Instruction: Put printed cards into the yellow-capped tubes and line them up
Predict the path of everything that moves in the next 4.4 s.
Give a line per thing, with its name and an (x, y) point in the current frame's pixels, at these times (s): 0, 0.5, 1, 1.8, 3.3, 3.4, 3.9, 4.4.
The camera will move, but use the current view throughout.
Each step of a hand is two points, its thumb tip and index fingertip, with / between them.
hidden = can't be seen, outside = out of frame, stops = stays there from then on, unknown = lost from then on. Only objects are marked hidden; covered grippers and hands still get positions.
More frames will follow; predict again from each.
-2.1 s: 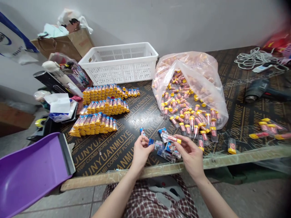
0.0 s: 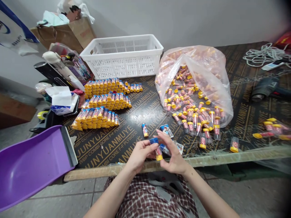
yellow-capped tube: (157, 151) (158, 152) (157, 149) (140, 129) stops
yellow-capped tube: hidden hidden hidden (185, 123) (169, 138) (167, 138) (159, 140) (154, 145)
blue printed card sleeve: (156, 146) (157, 148) (155, 145) (140, 127) stops
blue printed card sleeve: hidden hidden hidden (165, 148) (149, 132) (148, 132) (146, 133) (150, 137)
left hand: (159, 144)/(161, 146) (161, 147)/(161, 148) (158, 143)/(158, 144) (166, 151)/(159, 150) (149, 131)/(147, 131) (147, 130)/(146, 132) (143, 129)/(143, 132) (156, 139)/(153, 134)
right hand: (163, 158)/(158, 135) (163, 161)/(158, 137) (159, 158)/(159, 133) (183, 124)/(183, 115) (175, 145)/(172, 139) (172, 148)/(170, 140) (166, 151)/(162, 142) (164, 151)/(162, 138)

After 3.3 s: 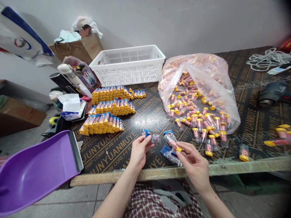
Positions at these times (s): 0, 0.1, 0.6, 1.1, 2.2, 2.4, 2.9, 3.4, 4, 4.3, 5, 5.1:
yellow-capped tube: (173, 144) (171, 145) (163, 147) (158, 152) (159, 155) (139, 136) stops
yellow-capped tube: hidden hidden hidden hidden hidden hidden (177, 124) (188, 139) (181, 143) (172, 144) (160, 151) (160, 155)
blue printed card sleeve: (153, 138) (152, 138) (150, 139) (154, 144) (158, 152) (139, 134) stops
blue printed card sleeve: hidden hidden hidden hidden hidden hidden (166, 151) (168, 150) (160, 145) (154, 141) (153, 141) (158, 147)
left hand: (153, 137)/(151, 137) (151, 136)/(150, 137) (147, 135)/(147, 138) (160, 146)/(157, 140) (160, 145)/(159, 147) (145, 132)/(139, 134) (166, 151)/(161, 151) (164, 152)/(166, 151) (160, 144)/(157, 143) (152, 136)/(150, 142) (157, 141)/(154, 136) (161, 146)/(159, 142)
right hand: (179, 152)/(176, 146) (177, 154)/(174, 147) (170, 157)/(166, 149) (168, 157)/(165, 144) (166, 162)/(166, 137) (174, 134)/(177, 122) (176, 125)/(175, 117) (185, 141)/(183, 136) (184, 149)/(182, 141) (178, 155)/(175, 147) (168, 158)/(165, 145) (167, 161)/(166, 143)

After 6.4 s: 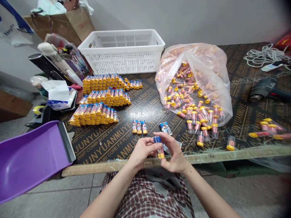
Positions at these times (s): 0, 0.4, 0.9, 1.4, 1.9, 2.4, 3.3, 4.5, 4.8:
yellow-capped tube: (160, 150) (159, 149) (129, 126) stops
yellow-capped tube: hidden hidden hidden (188, 123) (190, 128) (175, 133) (156, 139) (161, 149) (141, 133)
blue printed card sleeve: (158, 145) (158, 144) (129, 123) stops
blue printed card sleeve: hidden hidden hidden (163, 144) (163, 140) (156, 134) (147, 131) (159, 145) (140, 129)
left hand: (164, 145)/(161, 145) (163, 145)/(161, 145) (135, 123)/(127, 121) (165, 147)/(159, 146) (160, 142)/(160, 144) (156, 135)/(149, 130) (144, 127)/(144, 128) (163, 143)/(161, 145) (144, 129)/(140, 132)
right hand: (164, 158)/(160, 135) (162, 158)/(160, 134) (183, 123)/(187, 117) (186, 125)/(188, 118) (186, 129)/(186, 123) (179, 138)/(177, 133) (164, 148)/(160, 141) (163, 156)/(161, 134) (165, 148)/(172, 126)

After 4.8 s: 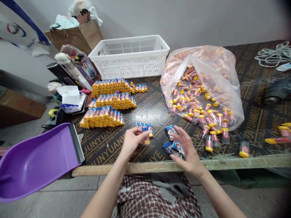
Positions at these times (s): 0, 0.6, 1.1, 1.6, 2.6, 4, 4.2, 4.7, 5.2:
yellow-capped tube with blue label: (150, 131) (150, 131) (150, 131) (150, 131) (150, 131) (150, 131) (150, 131) (150, 131) (154, 126)
yellow-capped tube: (146, 136) (130, 131) (130, 131) (130, 131) (130, 131) (130, 131) (130, 131) (130, 131) (136, 129)
yellow-capped tube: hidden (210, 140) (202, 139) (193, 140) (172, 141) (167, 153) (168, 154) (125, 128) (132, 130)
blue printed card sleeve: (145, 132) (131, 129) (131, 129) (131, 129) (131, 129) (131, 129) (131, 129) (131, 129) (136, 127)
blue printed card sleeve: hidden (168, 146) (171, 147) (170, 148) (154, 135) (165, 148) (166, 149) (125, 126) (131, 127)
left hand: (150, 132)/(146, 135) (166, 144)/(161, 145) (167, 148)/(166, 150) (166, 147)/(166, 149) (151, 130)/(150, 134) (171, 149)/(167, 149) (171, 149)/(168, 149) (132, 129)/(127, 130) (134, 125)/(132, 129)
right hand: (172, 152)/(178, 130) (204, 142)/(211, 135) (201, 141)/(203, 133) (193, 143)/(195, 136) (177, 151)/(175, 143) (170, 162)/(169, 138) (170, 162)/(170, 138) (155, 136)/(155, 125) (159, 130)/(155, 122)

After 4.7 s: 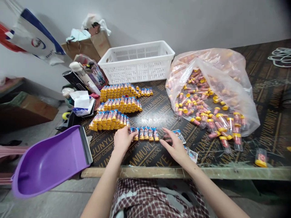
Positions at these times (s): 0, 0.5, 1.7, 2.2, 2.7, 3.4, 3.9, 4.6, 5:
yellow-capped tube: (151, 134) (156, 131) stops
yellow-capped tube: (146, 133) (151, 131) stops
yellow-capped tube: (142, 134) (147, 131) stops
yellow-capped tube: (136, 134) (142, 133) stops
yellow-capped tube: (132, 132) (138, 134) stops
yellow-capped tube: hidden hidden (206, 138) (201, 141) (179, 143) (166, 148) (173, 159) (174, 158) (169, 155)
blue printed card sleeve: (132, 130) (138, 130) stops
blue printed card sleeve: hidden hidden (179, 151) (178, 151) (159, 136) (159, 138) (172, 153) (172, 153) (169, 151)
left hand: (138, 132)/(133, 133) (140, 128)/(138, 133) (176, 154)/(174, 154) (172, 148)/(170, 150) (158, 134)/(156, 137) (160, 136)/(157, 133) (177, 153)/(174, 154) (176, 154)/(173, 155) (169, 149)/(166, 151)
right hand: (162, 141)/(161, 129) (165, 134)/(161, 126) (201, 138)/(199, 135) (198, 144)/(198, 140) (185, 155)/(183, 146) (176, 158)/(170, 150) (176, 167)/(172, 143) (175, 167)/(173, 143) (172, 164)/(174, 138)

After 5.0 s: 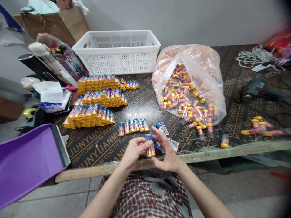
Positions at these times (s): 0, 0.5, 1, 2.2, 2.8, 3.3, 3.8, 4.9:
yellow-capped tube: (151, 147) (115, 130) stops
yellow-capped tube: hidden (192, 123) (180, 130) (169, 136) (157, 138) (150, 143) (155, 150) (154, 149)
blue printed card sleeve: (150, 144) (116, 126) stops
blue printed card sleeve: hidden hidden (159, 141) (147, 133) (141, 134) (141, 131) (153, 142) (153, 145)
left hand: (152, 141)/(149, 143) (118, 125)/(115, 129) (162, 144)/(156, 141) (149, 134)/(145, 131) (138, 128)/(138, 131) (145, 131)/(142, 129) (157, 143)/(157, 148) (157, 144)/(157, 149)
right hand: (154, 155)/(156, 130) (193, 127)/(189, 123) (178, 131)/(175, 123) (173, 141)/(171, 136) (162, 148)/(159, 141) (157, 150)/(152, 145) (159, 156)/(156, 135) (156, 157)/(156, 134)

